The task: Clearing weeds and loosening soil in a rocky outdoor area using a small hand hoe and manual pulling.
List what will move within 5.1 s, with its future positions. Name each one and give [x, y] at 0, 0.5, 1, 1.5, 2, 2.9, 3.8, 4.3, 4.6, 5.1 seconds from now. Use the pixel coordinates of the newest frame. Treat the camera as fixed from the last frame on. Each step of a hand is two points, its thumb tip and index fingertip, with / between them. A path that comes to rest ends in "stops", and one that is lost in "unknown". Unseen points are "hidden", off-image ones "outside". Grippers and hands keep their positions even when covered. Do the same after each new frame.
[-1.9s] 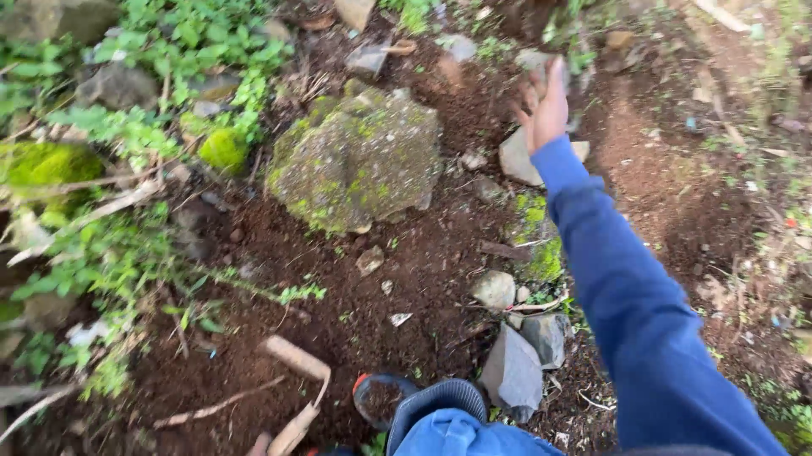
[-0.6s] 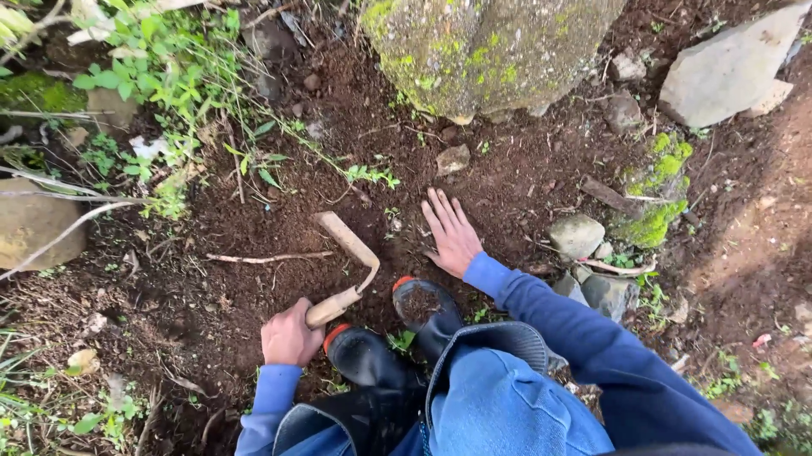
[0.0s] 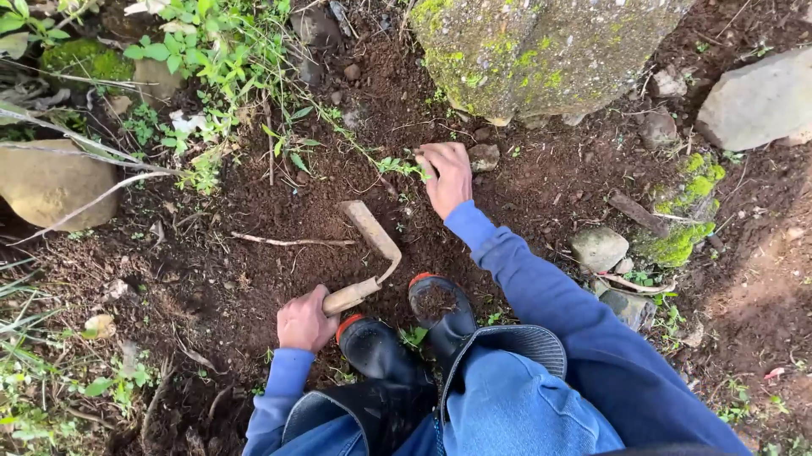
right hand: [419, 160]/[417, 154] [438, 195]/[434, 194] [408, 166]/[405, 163] [410, 165]/[406, 143] [400, 170]/[383, 155] [433, 123]/[418, 92] [442, 124]/[444, 118] [443, 128]/[445, 121] [438, 143]/[438, 142] [402, 268]/[396, 222]

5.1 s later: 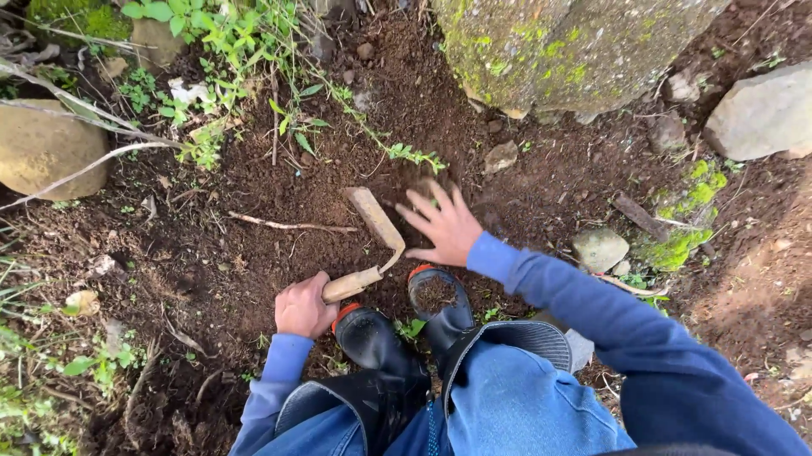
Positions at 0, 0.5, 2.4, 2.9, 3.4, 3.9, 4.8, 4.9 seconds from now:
small hand hoe with wooden handle: [369, 276] [371, 276] [365, 268] [373, 268] [372, 268] [356, 269] [299, 242] [280, 237]
left hand: [334, 301]/[322, 294] [333, 298]/[323, 293] [354, 297]/[353, 279] [330, 301]/[325, 293] [327, 300]/[322, 291] [323, 302]/[312, 282] [221, 298]/[212, 282] [209, 298]/[199, 280]
right hand: [405, 256]/[402, 209] [434, 182]/[439, 152] outside [460, 268]/[487, 223] [409, 247]/[395, 198] [565, 164]/[540, 196] [420, 153]/[436, 162] [383, 92]/[390, 98]

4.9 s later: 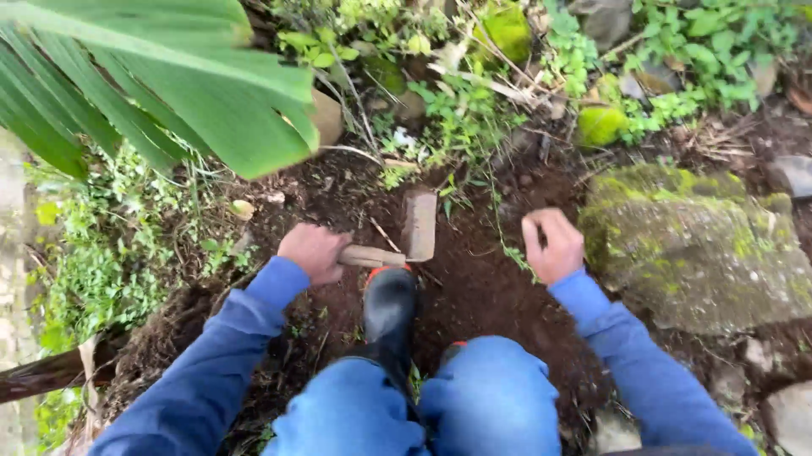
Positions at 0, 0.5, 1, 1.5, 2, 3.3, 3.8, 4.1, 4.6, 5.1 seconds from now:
small hand hoe with wooden handle: [395, 258] [368, 266] [356, 272] [371, 269] [368, 271] [365, 266] [372, 275] [368, 271] [369, 239] [419, 167]
forked dry branch: [349, 148] [349, 148] [349, 148] [349, 148] [349, 148] [428, 105] [575, 144] [560, 92] [525, 148] [525, 148]
left hand: [331, 265]/[332, 251] [349, 285]/[333, 281] [353, 281]/[336, 271] [342, 248]/[334, 256] [342, 252]/[335, 262] [337, 251]/[332, 263] [338, 261]/[338, 257] [352, 252]/[344, 259] [312, 317]/[312, 329] [401, 206]/[408, 202]
right hand: [521, 220]/[522, 225] [453, 161]/[460, 101] [468, 127]/[464, 112] [438, 76]/[463, 96] [391, 131]/[397, 133] [392, 158]/[380, 174] [483, 180]/[465, 186] [523, 140]/[505, 158] [406, 179]/[393, 153] [400, 182]/[411, 190]

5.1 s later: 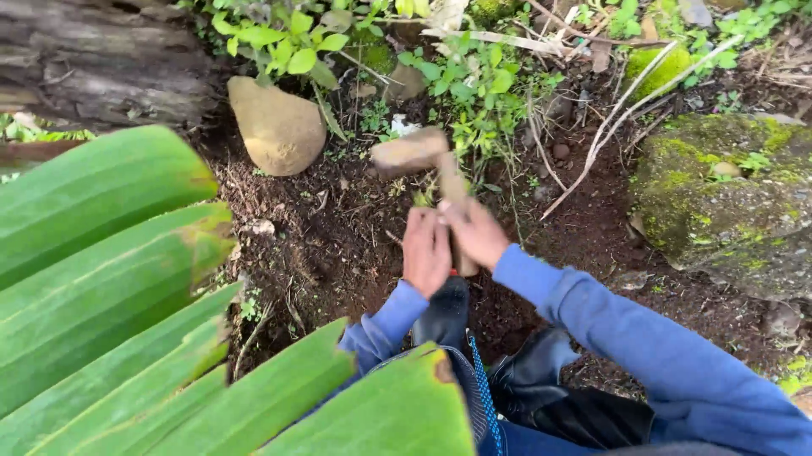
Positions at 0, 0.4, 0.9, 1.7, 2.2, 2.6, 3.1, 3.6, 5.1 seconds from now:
small hand hoe with wooden handle: [449, 177] [442, 128] [449, 202] [426, 173] [451, 183] [504, 212] [526, 208] [661, 237] [613, 204]
crumpled white scrap: [403, 125] [403, 125] [403, 125] [403, 125] [442, 153] [473, 188] [506, 224] [537, 244] [537, 244]
long leafy weed sprig: [524, 254] [524, 254] [524, 254] [524, 254] [524, 254] [524, 254] [524, 254] [558, 122] [486, 307]
left hand: [436, 229]/[441, 219] [414, 272]/[420, 270] [376, 279]/[381, 274] [359, 267]/[364, 263] [358, 272]/[361, 269] [359, 257]/[363, 255] [427, 208]/[418, 185] [512, 127]/[519, 94] [348, 62]/[358, 74]
right hand: [436, 209]/[444, 206] [453, 166]/[471, 162] [449, 230]/[473, 221] [434, 215]/[459, 202] [450, 221]/[472, 214] [508, 238]/[525, 232] [532, 253]/[551, 249] [642, 276]/[646, 282] [599, 240]/[595, 249]

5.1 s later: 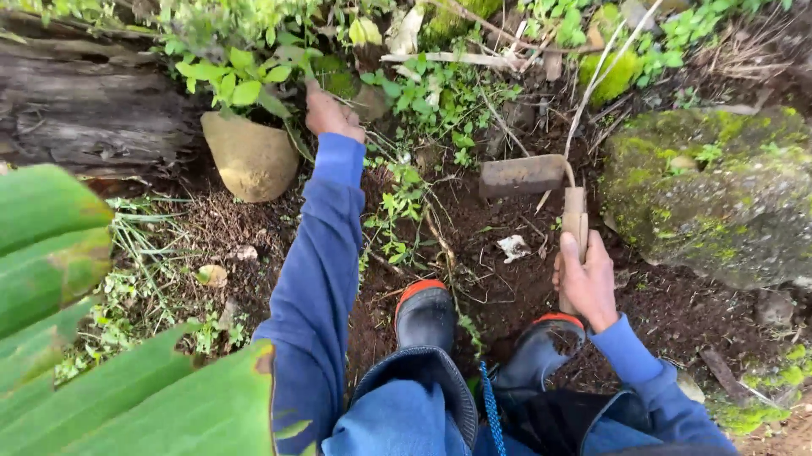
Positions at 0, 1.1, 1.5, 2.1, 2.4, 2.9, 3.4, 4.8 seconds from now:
small hand hoe with wooden handle: [575, 200] [600, 184] [575, 190] [432, 191] [440, 195] [358, 207] [385, 210] [387, 216]
forked dry branch: [584, 104] [584, 104] [584, 104] [584, 104] [584, 193] [544, 290] stops
bunch of grey-green leafy weeds: [302, 66] [444, 202] [429, 244] stops
small tuft of fine green weeds: hidden hidden hidden hidden hidden [499, 96] [480, 97] [496, 203]
left hand: [311, 85]/[324, 95] [443, 138]/[434, 116] [467, 192]/[461, 169] [465, 234]/[459, 228] [458, 239]/[451, 238] [391, 243]/[372, 242] [402, 248]/[385, 241] [400, 250]/[383, 242]
right hand: [565, 237]/[563, 246] [588, 224]/[582, 229] [567, 228]/[550, 228] [548, 172]/[567, 160] [586, 221]/[573, 234] [529, 237]/[546, 226] [484, 112]/[496, 104] [457, 101]/[465, 95]

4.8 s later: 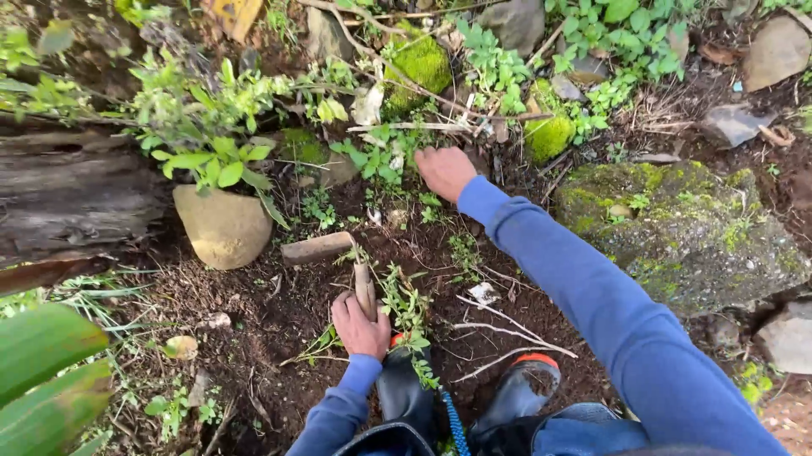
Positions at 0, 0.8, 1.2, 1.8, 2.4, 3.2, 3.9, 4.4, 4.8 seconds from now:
flat pale strip of wood: [410, 127] [401, 117] [449, 178] [445, 286] stops
right hand: [419, 163]/[427, 157] [423, 137]/[431, 140] [453, 162]/[456, 145] [449, 211]/[462, 188] [451, 223]/[466, 217] [438, 206]/[439, 188] [434, 213]/[433, 187] [442, 208]/[441, 197] [424, 237]/[425, 229]

